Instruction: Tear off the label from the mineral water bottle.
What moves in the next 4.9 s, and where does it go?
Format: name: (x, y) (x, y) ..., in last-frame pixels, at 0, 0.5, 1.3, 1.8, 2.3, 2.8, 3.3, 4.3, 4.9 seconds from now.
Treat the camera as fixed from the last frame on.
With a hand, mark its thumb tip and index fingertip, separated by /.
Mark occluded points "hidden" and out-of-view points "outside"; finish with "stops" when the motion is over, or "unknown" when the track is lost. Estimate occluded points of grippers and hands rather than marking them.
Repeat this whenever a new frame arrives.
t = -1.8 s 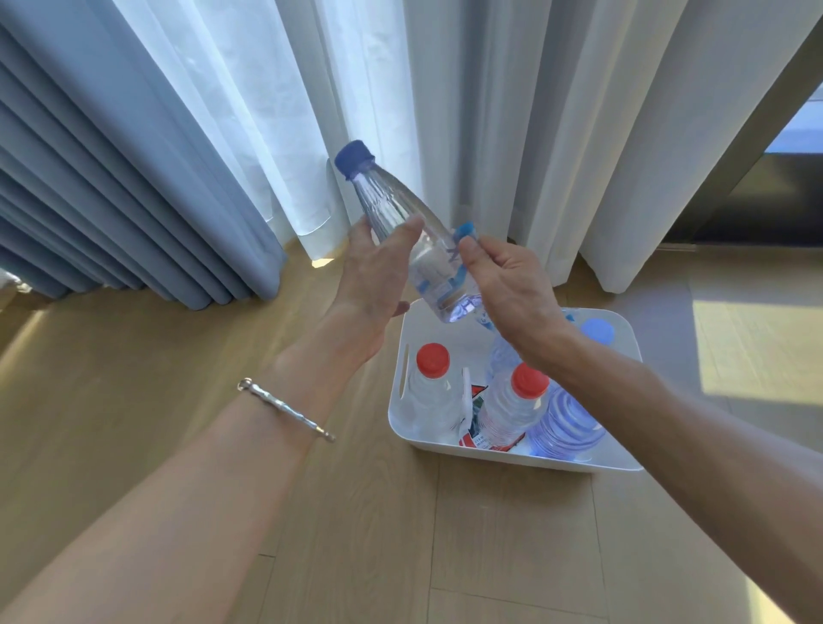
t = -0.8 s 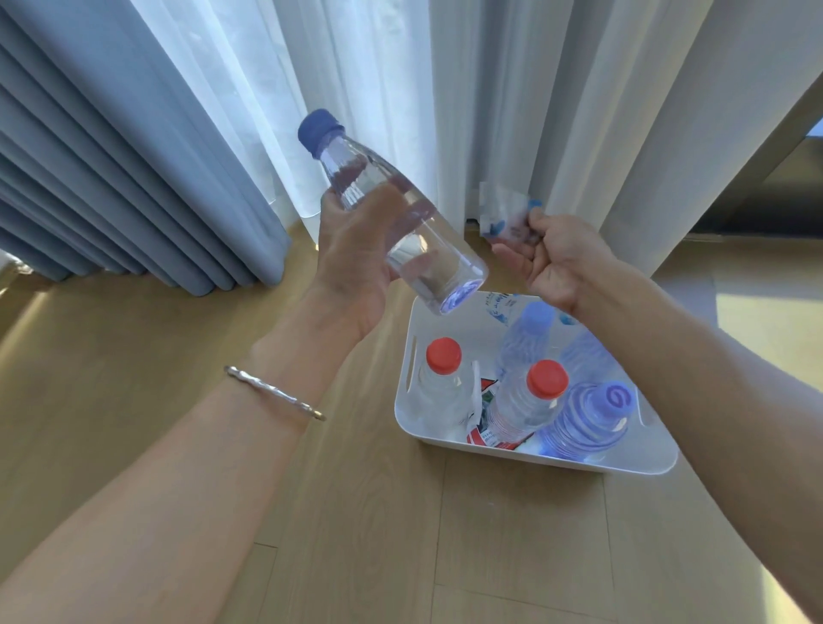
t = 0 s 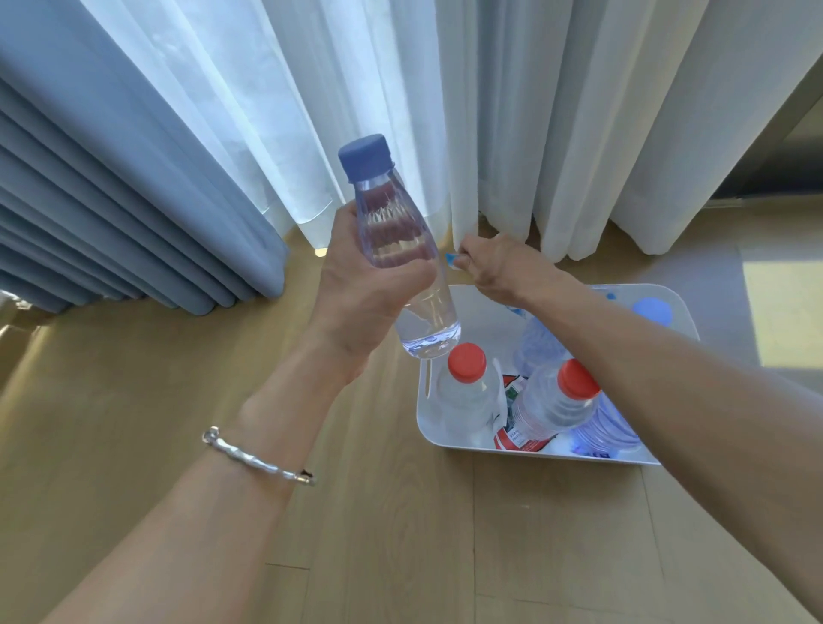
small smooth blue-capped water bottle: (400, 251) (412, 254) (475, 277) (461, 309) (467, 324) (459, 327) (459, 327) (426, 284) (456, 276)
clear and blue bottle label: (454, 260) (466, 305) hidden hidden hidden hidden hidden (466, 274) (491, 226)
left hand: (431, 271)/(408, 199) (440, 275)/(422, 206) (508, 310)/(466, 231) (461, 312)/(462, 311) (426, 324)/(424, 292) (414, 358)/(433, 329) (439, 402)/(468, 363) (388, 227)/(403, 205) (413, 223)/(435, 199)
right hand: (467, 254)/(468, 260) (463, 324)/(459, 300) (444, 235)/(453, 221) (432, 295)/(452, 279) (445, 309)/(462, 296) (452, 280)/(461, 280) (531, 272)/(518, 275) (499, 256)/(485, 257) (484, 235)/(494, 259)

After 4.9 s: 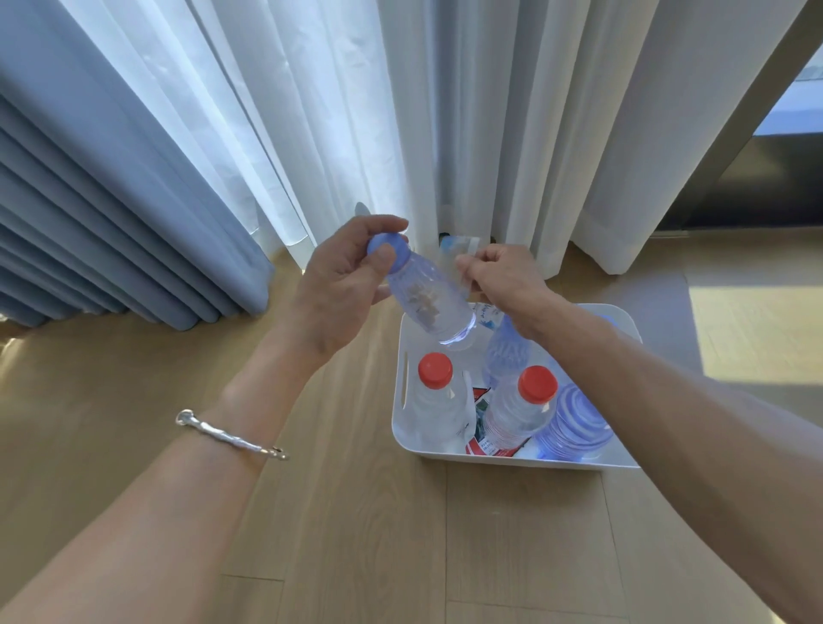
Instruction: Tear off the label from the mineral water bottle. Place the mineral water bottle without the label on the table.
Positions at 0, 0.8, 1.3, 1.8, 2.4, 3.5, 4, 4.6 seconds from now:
small smooth blue-capped water bottle: (427, 292) (422, 331) (426, 347) (424, 347) (435, 352) stops
clear and blue bottle label: (460, 250) (429, 277) (430, 305) (429, 302) (439, 310) stops
red-capped water bottle: (438, 403) (438, 403) (438, 403) (438, 403) (438, 403) (441, 400) (440, 409) (409, 266)
red-capped water bottle: (519, 409) (519, 409) (519, 409) (519, 409) (519, 409) (519, 409) (503, 422) (521, 255)
left hand: (388, 245)/(408, 225) (419, 304)/(437, 288) (423, 338)/(439, 327) (425, 335)/(437, 319) (408, 355)/(414, 312) (460, 430)/(441, 394) (455, 439)/(441, 403) (437, 254)/(438, 235)
right hand: (455, 257)/(464, 279) (431, 285)/(439, 296) (439, 322)/(432, 301) (456, 307)/(441, 302) (476, 295)/(450, 294) (555, 377)/(511, 372) (529, 445)/(488, 381) (513, 218)/(477, 247)

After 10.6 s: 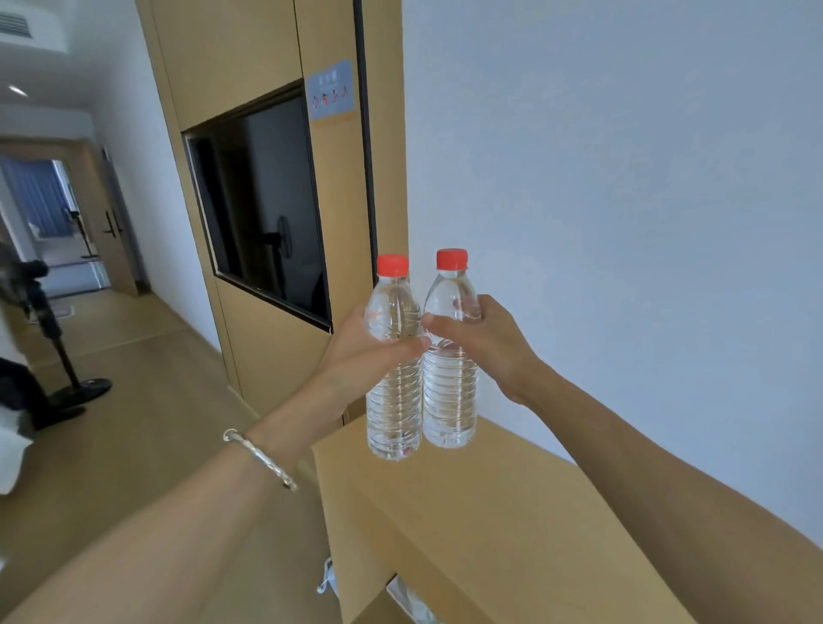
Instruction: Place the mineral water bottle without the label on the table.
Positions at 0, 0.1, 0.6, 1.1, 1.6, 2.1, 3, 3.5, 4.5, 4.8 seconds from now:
red-capped water bottle: (393, 360) (399, 336) (399, 322) (409, 340) (422, 353) (423, 354) (416, 348) (416, 348) hidden hidden
red-capped water bottle: (450, 351) (448, 325) (442, 320) (434, 342) (435, 356) (436, 359) (430, 350) (430, 350) hidden hidden
left hand: (427, 344)/(399, 323) (431, 323)/(411, 307) (422, 312)/(403, 304) (420, 346)/(419, 335) (426, 360)/(427, 351) (425, 362)/(430, 348) (424, 340)/(425, 321) (478, 334)/(487, 316) outside outside
right hand: (424, 318)/(445, 310) (424, 298)/(445, 292) (425, 305)/(444, 300) (422, 341)/(442, 343) (430, 365)/(443, 360) (430, 365)/(449, 357) (434, 355)/(462, 350) (484, 355)/(515, 350) unknown

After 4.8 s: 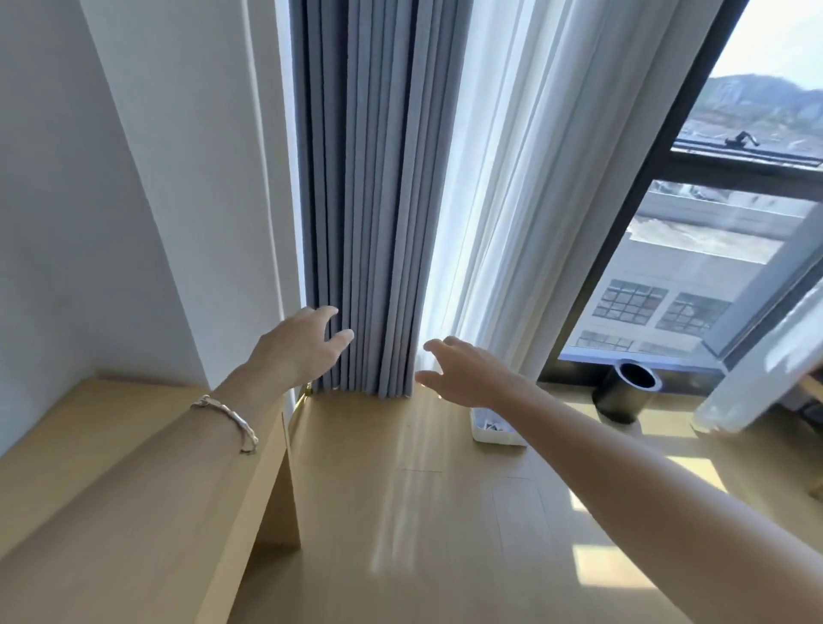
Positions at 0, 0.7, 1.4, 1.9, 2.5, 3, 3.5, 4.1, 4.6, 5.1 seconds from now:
ribbed purple-capped water bottle: hidden (522, 427) (522, 427) (522, 427) (522, 427) (522, 427) (522, 427) (522, 427) (525, 426) (507, 415)
left hand: (348, 326)/(334, 303) (526, 327)/(512, 306) (628, 327)/(614, 313) (629, 301)/(620, 295) (584, 290)/(579, 293) (560, 304)/(551, 305) (536, 352)/(528, 356) (527, 396)/(522, 397) (530, 416)/(528, 414) (511, 401)/(511, 401)
right hand: (417, 370)/(427, 348) (586, 371)/(593, 367) (657, 353)/(656, 343) (656, 321)/(661, 319) (613, 305)/(612, 302) (585, 302)/(580, 303) (567, 348)/(563, 349) (540, 387)/(538, 387) (537, 398)/(533, 398) (508, 389)/(503, 391)

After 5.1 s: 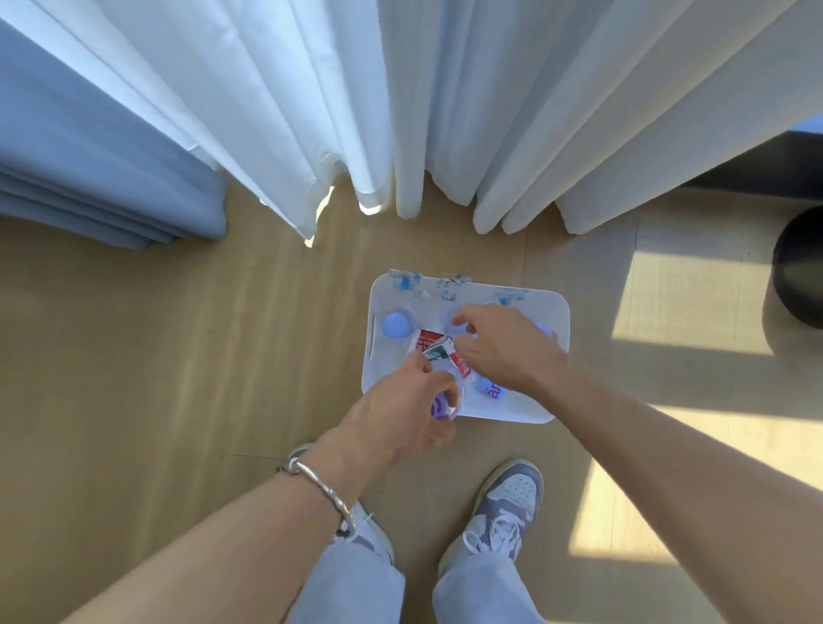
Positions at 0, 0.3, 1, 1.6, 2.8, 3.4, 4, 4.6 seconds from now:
ribbed purple-capped water bottle: (442, 399) (374, 394) (351, 372) hidden hidden hidden hidden hidden
red and white bottle labels: (440, 350) (440, 350) (416, 370) hidden hidden hidden hidden hidden
left hand: (448, 416)/(454, 395) (356, 418)/(364, 401) (323, 367)/(335, 361) unknown
right hand: (464, 331)/(451, 315) (386, 348)/(383, 321) (402, 316)/(398, 305) unknown

